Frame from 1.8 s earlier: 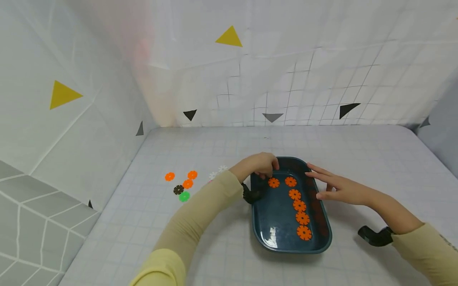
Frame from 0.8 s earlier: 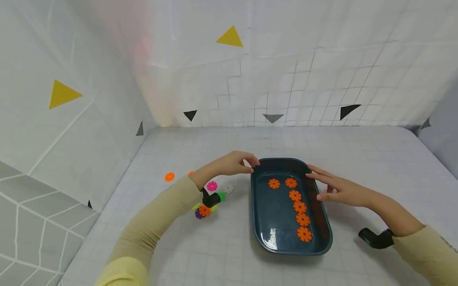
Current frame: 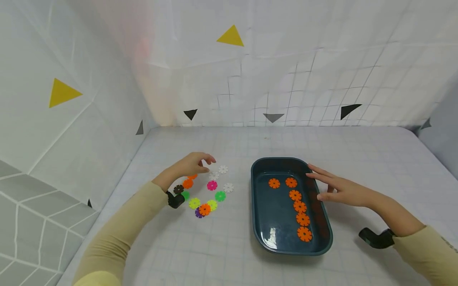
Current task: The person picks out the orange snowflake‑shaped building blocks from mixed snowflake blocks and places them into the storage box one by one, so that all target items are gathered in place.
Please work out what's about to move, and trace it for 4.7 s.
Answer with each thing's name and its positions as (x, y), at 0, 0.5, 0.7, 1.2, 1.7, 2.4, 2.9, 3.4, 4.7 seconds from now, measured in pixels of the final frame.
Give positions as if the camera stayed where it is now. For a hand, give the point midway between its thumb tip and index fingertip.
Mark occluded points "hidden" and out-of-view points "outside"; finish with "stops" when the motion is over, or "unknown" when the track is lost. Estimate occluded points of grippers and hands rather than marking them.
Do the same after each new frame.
orange snowflake block: (193, 176) (193, 176) (193, 174) (193, 174) (196, 173) (205, 172) (218, 173) (227, 174) (259, 173)
left hand: (217, 167) (201, 172) (199, 174) (199, 176) (202, 175) (212, 173) (225, 175) (234, 176) (266, 174)

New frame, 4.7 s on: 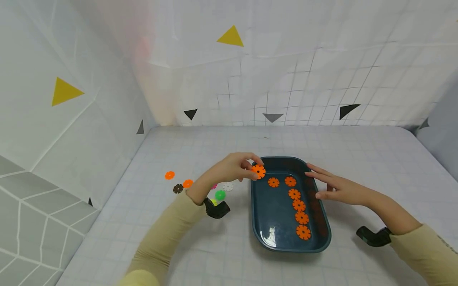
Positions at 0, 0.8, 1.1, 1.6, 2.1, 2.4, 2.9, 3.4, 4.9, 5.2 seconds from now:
orange snowflake block: (258, 171) (280, 170) (287, 170) (295, 175) (289, 185) (283, 189) (278, 192) (277, 194) stops
left hand: (266, 173) (287, 167) (293, 169) (301, 175) (295, 184) (290, 187) (283, 192) (282, 192) stops

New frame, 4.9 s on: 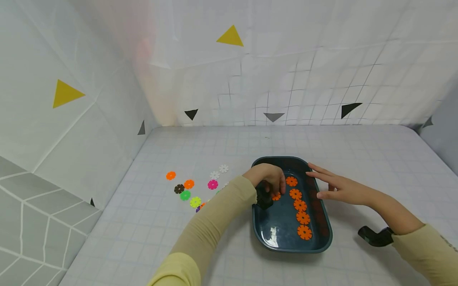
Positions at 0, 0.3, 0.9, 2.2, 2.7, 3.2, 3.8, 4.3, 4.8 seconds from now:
orange snowflake block: (189, 184) (189, 184) (189, 184) (189, 184) (189, 184) (188, 183) (198, 175) (206, 175) (216, 177)
left hand: (285, 194) (286, 194) (286, 184) (214, 165) (197, 183) (193, 185) (206, 175) (214, 174) (223, 177)

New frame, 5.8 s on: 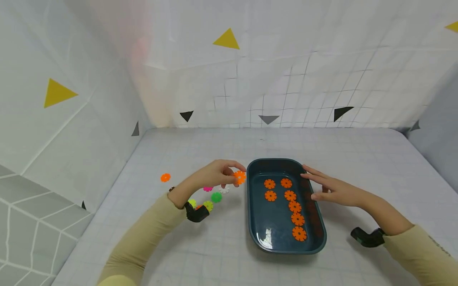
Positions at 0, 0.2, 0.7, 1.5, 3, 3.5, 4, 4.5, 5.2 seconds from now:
orange snowflake block: (240, 177) (245, 178) (254, 178) (266, 181) (281, 192) (282, 197) (283, 198) (278, 202) (275, 208)
left hand: (246, 176) (253, 177) (262, 180) (274, 183) (289, 193) (288, 196) (288, 197) (285, 200) (281, 207)

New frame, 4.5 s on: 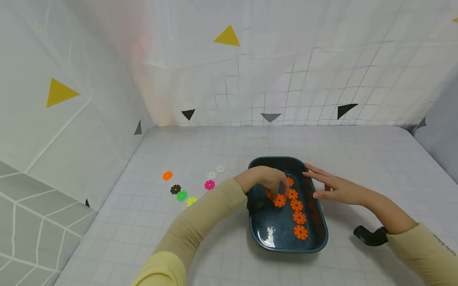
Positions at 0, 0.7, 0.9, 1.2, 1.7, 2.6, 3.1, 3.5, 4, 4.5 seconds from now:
orange snowflake block: (279, 200) (276, 207) stops
left hand: (286, 199) (283, 206) (280, 204) (278, 203) (279, 205) (284, 207) (285, 204) (284, 191) (265, 169) (234, 169)

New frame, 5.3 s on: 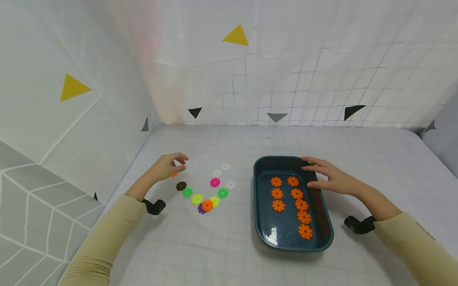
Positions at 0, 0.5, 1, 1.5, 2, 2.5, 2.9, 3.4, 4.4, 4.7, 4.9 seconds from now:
orange snowflake block: (174, 174) (173, 173) (173, 171) (173, 172) (173, 172) (175, 168) (183, 165) (192, 164) (205, 165) (209, 165) (212, 165)
left hand: (191, 164) (179, 172) (179, 173) (179, 173) (179, 173) (181, 169) (190, 166) (199, 165) (212, 167) (217, 167) (219, 166)

